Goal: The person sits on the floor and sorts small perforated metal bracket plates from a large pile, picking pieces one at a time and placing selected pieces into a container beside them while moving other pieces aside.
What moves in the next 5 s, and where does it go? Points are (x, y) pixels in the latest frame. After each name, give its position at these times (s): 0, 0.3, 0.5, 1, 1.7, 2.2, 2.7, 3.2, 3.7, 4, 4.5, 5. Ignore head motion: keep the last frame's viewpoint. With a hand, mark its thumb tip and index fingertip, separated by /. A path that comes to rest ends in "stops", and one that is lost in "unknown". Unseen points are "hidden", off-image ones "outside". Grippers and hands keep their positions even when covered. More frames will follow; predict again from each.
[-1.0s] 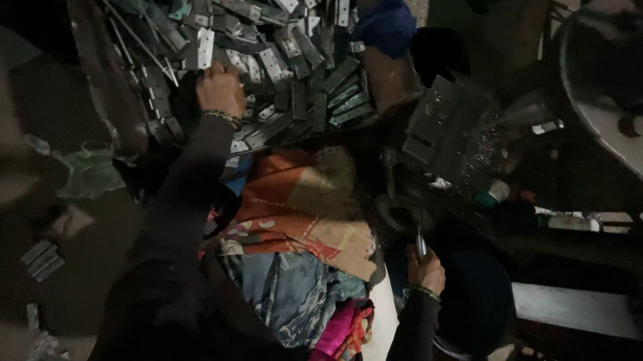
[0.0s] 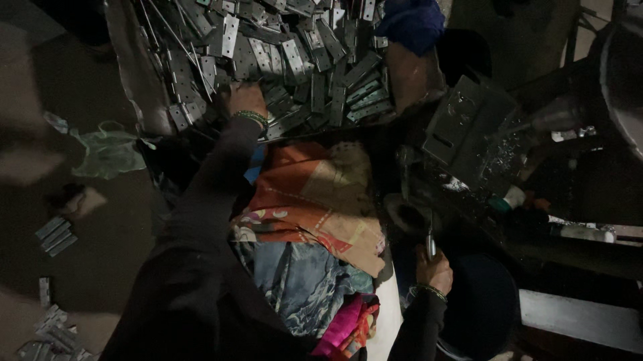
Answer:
perforated steel hinge: hidden (246, 86) (261, 115) (435, 150) (462, 146) (466, 140) (470, 131) (475, 121) (479, 114) (463, 148) (473, 164) (472, 159)
machine lever with shiny metal handle: (431, 246) (429, 243) (425, 245) (423, 247) (434, 255) (438, 254) (434, 254) (427, 254) (418, 252) (432, 249) (427, 245) (427, 250)
left hand: (265, 112)/(252, 93) (261, 116)/(257, 100) (255, 122)/(255, 113) (426, 148)/(440, 140) (465, 175)/(470, 150) (458, 171)/(465, 151) (464, 163)/(466, 147) (459, 154)/(472, 133) (473, 142)/(482, 122) (448, 188)/(459, 160) (458, 165)/(475, 157) (459, 192)/(473, 172)
right hand: (419, 246)/(430, 250) (419, 247)/(430, 248) (417, 246)/(428, 249) (414, 250)/(424, 257) (424, 259)/(437, 264) (432, 261)/(442, 265) (422, 260)/(438, 270) (415, 255)/(429, 268) (409, 257)/(420, 265) (423, 251)/(433, 249) (419, 247)/(429, 251) (420, 253)/(428, 256)

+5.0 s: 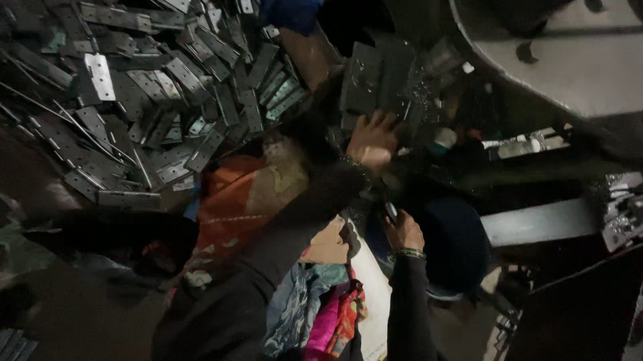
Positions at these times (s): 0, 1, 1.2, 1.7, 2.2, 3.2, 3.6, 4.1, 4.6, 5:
perforated steel hinge: (396, 114) (384, 105) (383, 105) (386, 105) (388, 101) (387, 95) (389, 84) (390, 75) (397, 60) hidden
machine lever with shiny metal handle: (391, 212) (399, 210) (397, 213) (404, 209) (401, 212) (387, 214) (389, 216) (401, 212) (403, 208) (399, 207)
left hand: (396, 150)/(401, 126) (387, 134)/(381, 135) (389, 134)/(389, 120) (388, 139)/(384, 129) (397, 137)/(390, 118) (389, 134)/(390, 116) (396, 127)/(389, 109) (397, 111)/(392, 94) (395, 114)/(390, 99) (330, 137)/(329, 118)
right hand: (385, 217)/(394, 217) (388, 215)/(402, 218) (390, 216)/(403, 218) (397, 217)/(409, 217) (394, 224)/(406, 224) (380, 219)/(390, 224) (383, 223)/(395, 225) (393, 220)/(405, 222) (393, 219)/(404, 215) (387, 212)/(399, 210)

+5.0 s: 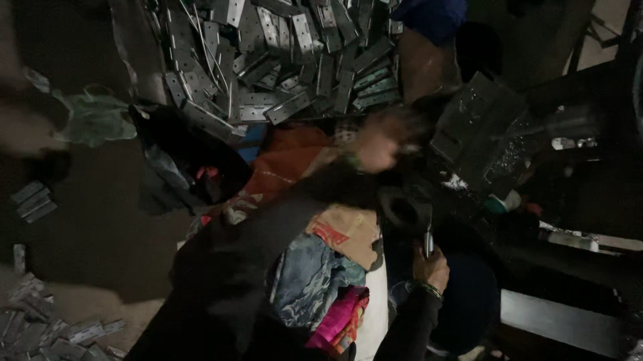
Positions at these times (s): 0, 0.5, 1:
perforated steel hinge: hidden (295, 93) (320, 80)
left hand: (402, 149)/(411, 132) (295, 110)/(283, 101) (317, 92)/(306, 88)

